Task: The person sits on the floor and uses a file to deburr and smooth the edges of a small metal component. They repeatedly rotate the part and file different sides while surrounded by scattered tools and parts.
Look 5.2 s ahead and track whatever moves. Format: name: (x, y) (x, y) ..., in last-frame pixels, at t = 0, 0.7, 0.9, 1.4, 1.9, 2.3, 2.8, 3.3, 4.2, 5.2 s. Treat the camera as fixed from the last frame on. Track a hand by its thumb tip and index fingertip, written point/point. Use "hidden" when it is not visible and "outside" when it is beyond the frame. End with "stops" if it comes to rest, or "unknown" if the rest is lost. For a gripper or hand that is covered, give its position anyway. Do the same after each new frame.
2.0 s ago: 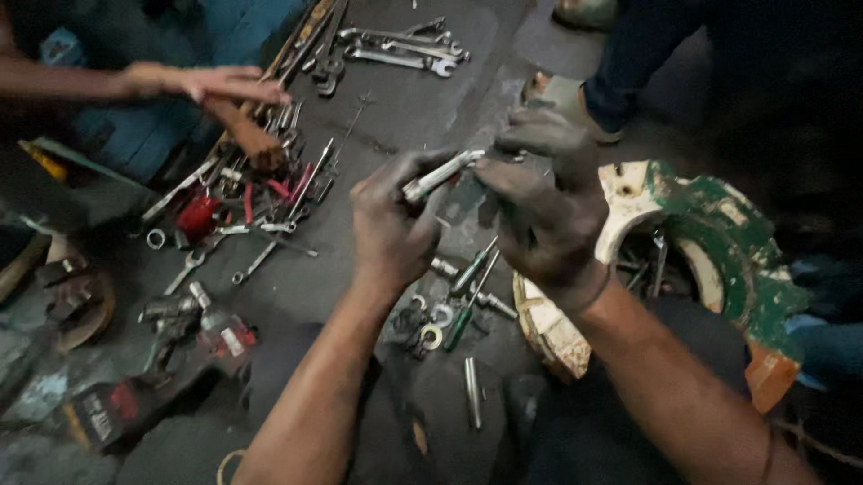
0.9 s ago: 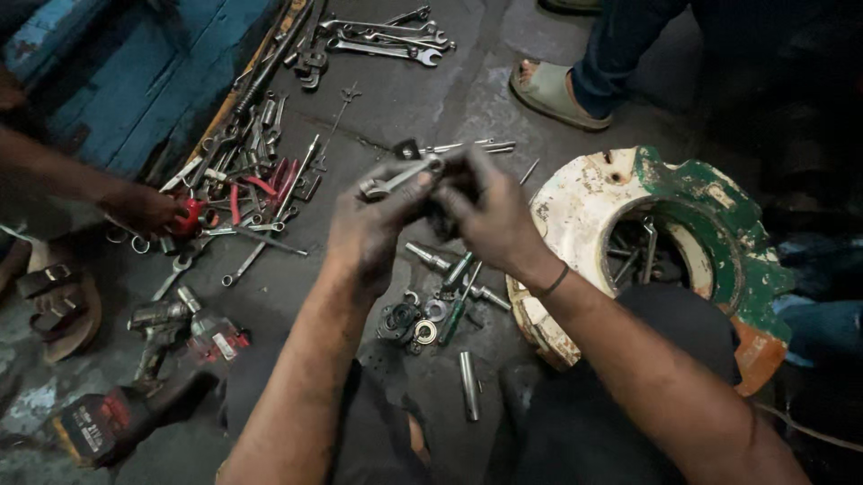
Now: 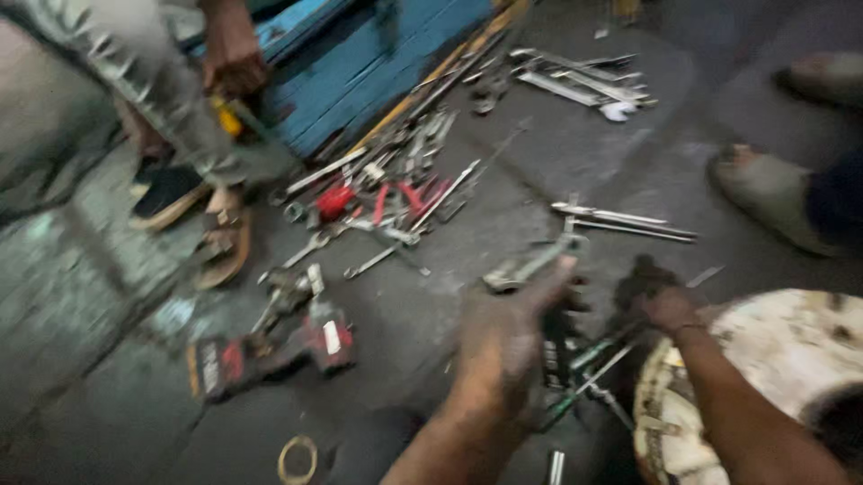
silver metal rod with eye end: (534, 264) (579, 246) (591, 240) (549, 223) (495, 226) (500, 225) (512, 217) (573, 223) (664, 248) (675, 273)
flat black file blade: (556, 344) (597, 318) (607, 317) (568, 312) (526, 312) (530, 308) (541, 300) (590, 305) (647, 315) (775, 279)
small dark rag: (636, 283) (510, 241) (471, 228) (333, 218) (240, 237) (245, 212) (372, 249) stops
left hand: (561, 264)/(565, 260) (615, 247)/(619, 246) (626, 247)/(630, 245) (579, 226)/(595, 215) (521, 226)/(540, 214) (527, 224)/(548, 208) (536, 218)/(552, 202) (604, 226)/(614, 222) (691, 255)/(675, 263) (698, 284)/(703, 258)
right hand: (612, 288)/(616, 278) (555, 283)/(565, 253) (474, 279)/(488, 234) (276, 294)/(257, 211) (181, 314)/(153, 217) (186, 311)/(155, 216) (305, 286)/(296, 222) (717, 253)/(686, 246) (770, 279)/(736, 250) (789, 304)/(799, 301)

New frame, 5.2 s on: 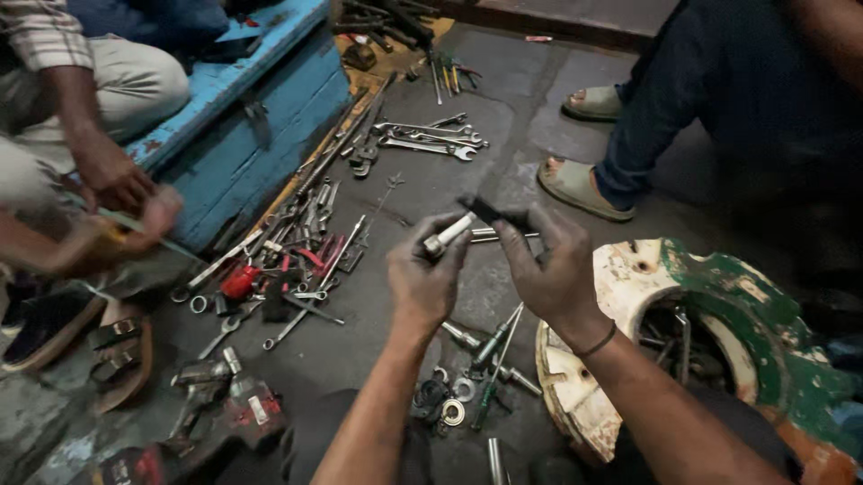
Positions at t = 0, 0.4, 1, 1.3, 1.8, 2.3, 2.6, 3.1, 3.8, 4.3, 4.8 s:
flat black file blade: (491, 216) (501, 241) (511, 217) (517, 212) (602, 199) (574, 180) (542, 189) (528, 195) hidden hidden hidden
left hand: (465, 234)/(463, 218) (468, 244)/(466, 226) (458, 243)/(456, 224) (457, 246)/(455, 229) (504, 311)/(533, 286) (526, 286)/(534, 282) (518, 235)/(526, 229) (509, 251)/(518, 239) (542, 277)/(552, 271) (554, 298)/(558, 283) (548, 295)/(557, 279)
right hand: (500, 226)/(509, 225) (507, 228)/(503, 218) (525, 211)/(521, 207) (524, 213)/(524, 203) (585, 221)/(589, 220) (570, 197)/(574, 192) (555, 189)/(556, 180) (544, 197)/(547, 188) (497, 287)/(503, 311) (518, 307)/(507, 305) (526, 306)/(526, 305)

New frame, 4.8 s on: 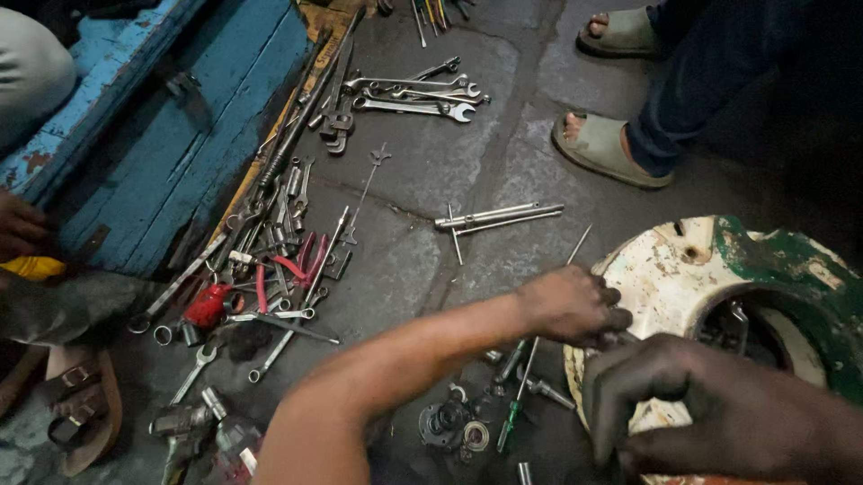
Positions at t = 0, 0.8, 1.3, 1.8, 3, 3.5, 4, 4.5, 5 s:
silver metal rod with eye end: hidden (645, 353) (582, 302) (578, 213) (522, 181) (493, 168) (489, 158) (469, 126) outside
flat black file blade: hidden (744, 280) (714, 278) (649, 198) (552, 152) (533, 145) (526, 143) (509, 163) (503, 209)
left hand: (609, 348)/(618, 322) (645, 370)/(648, 327) (606, 316)/(589, 287) (576, 223)/(573, 206) (506, 185)/(531, 172) (486, 173)/(500, 159) (484, 163)/(494, 150) (471, 134)/(475, 123) outside
right hand: (631, 473)/(631, 470) (800, 282)/(756, 271) (693, 299)/(682, 278) (659, 198)/(655, 186) (548, 159)/(557, 157) (529, 153)/(533, 151) (523, 150)/(529, 148) (526, 159)/(520, 160) (513, 210)/(504, 210)

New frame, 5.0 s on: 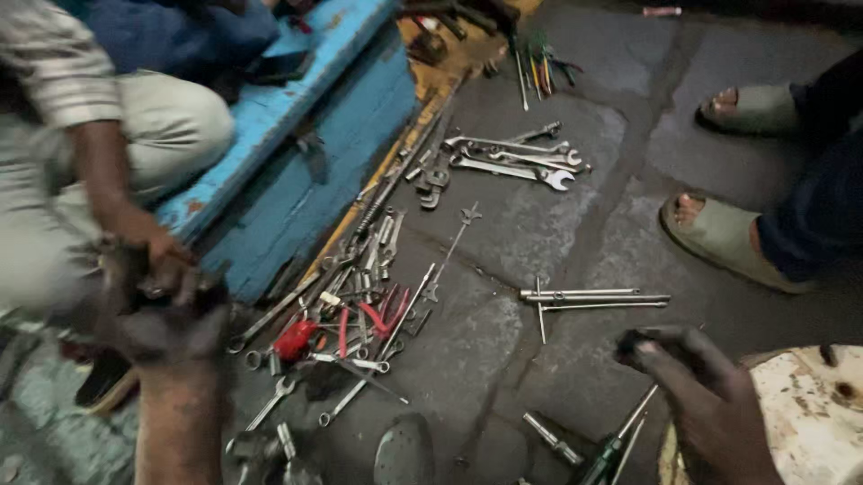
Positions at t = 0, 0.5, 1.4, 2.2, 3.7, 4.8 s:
silver metal rod with eye end: (159, 287) outside outside outside outside outside
flat black file blade: (634, 346) outside outside outside outside outside
left hand: (119, 266)/(145, 257) outside outside outside outside outside
right hand: (649, 352)/(634, 346) outside outside outside outside outside

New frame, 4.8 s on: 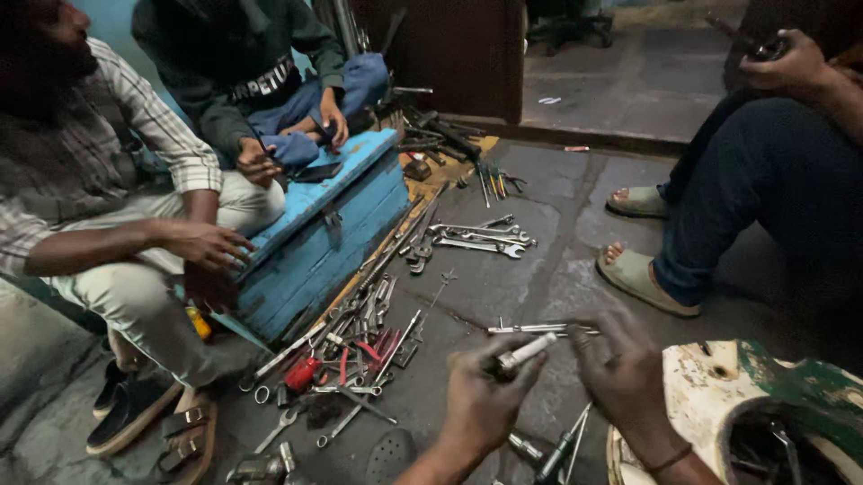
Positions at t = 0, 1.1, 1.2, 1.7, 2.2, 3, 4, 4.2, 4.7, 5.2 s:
silver metal rod with eye end: (527, 350) (530, 356) (529, 358) (537, 368) (541, 370) (544, 376) (526, 357) (535, 365) (518, 349) (543, 368)
flat black file blade: (583, 327) (604, 342) (599, 332) (611, 336) (600, 359) (616, 355) (624, 343) (596, 361) (600, 345) (605, 340)
left hand: (539, 358)/(537, 340) (539, 366)/(537, 348) (541, 365)/(541, 345) (552, 373)/(552, 353) (550, 387)/(558, 355) (561, 386)/(562, 362) (546, 366)/(546, 348) (551, 374)/(550, 355) (535, 358)/(533, 342) (559, 374)/(556, 348)
right hand: (570, 330)/(580, 315) (590, 340)/(589, 333) (598, 335)/(598, 327) (599, 333)/(599, 324) (615, 354)/(607, 346) (596, 349)/(594, 344) (610, 345)/(605, 343) (588, 358)/(590, 350) (595, 337)/(592, 326) (597, 342)/(594, 333)

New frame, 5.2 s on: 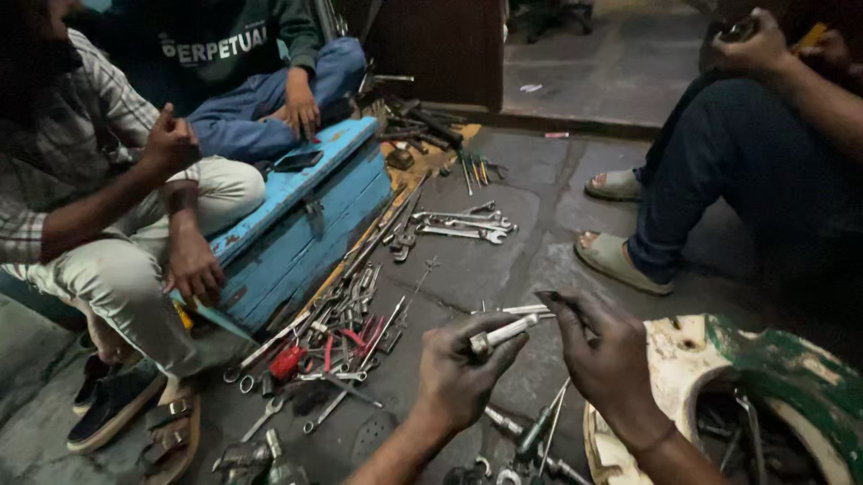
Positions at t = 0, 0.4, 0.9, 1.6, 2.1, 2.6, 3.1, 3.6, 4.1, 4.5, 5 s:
silver metal rod with eye end: (504, 331) (490, 320) (496, 331) (503, 333) (486, 313) (482, 321) (377, 267) (294, 292) (461, 341) (484, 337) (484, 330)
flat black file blade: (564, 304) (568, 297) (540, 312) (560, 303) (553, 294) (540, 308) (550, 312) (536, 304) (483, 320) (499, 307) (494, 309)
left hand: (518, 337)/(516, 313) (502, 328)/(499, 312) (513, 341)/(511, 321) (517, 339)/(515, 321) (505, 318)/(505, 309) (498, 330)/(498, 316) (398, 265)/(389, 254) (314, 283)/(305, 285) (473, 346)/(467, 326) (486, 349)/(488, 325) (501, 336)/(496, 320)
right hand: (556, 307)/(553, 299) (554, 299)/(554, 290) (546, 309)/(549, 299) (550, 296)/(550, 286) (552, 289)/(547, 281) (546, 311)/(540, 304) (550, 313)/(551, 304) (539, 310)/(545, 302) (493, 320)/(494, 310) (500, 326)/(499, 283) (509, 329)/(510, 286)

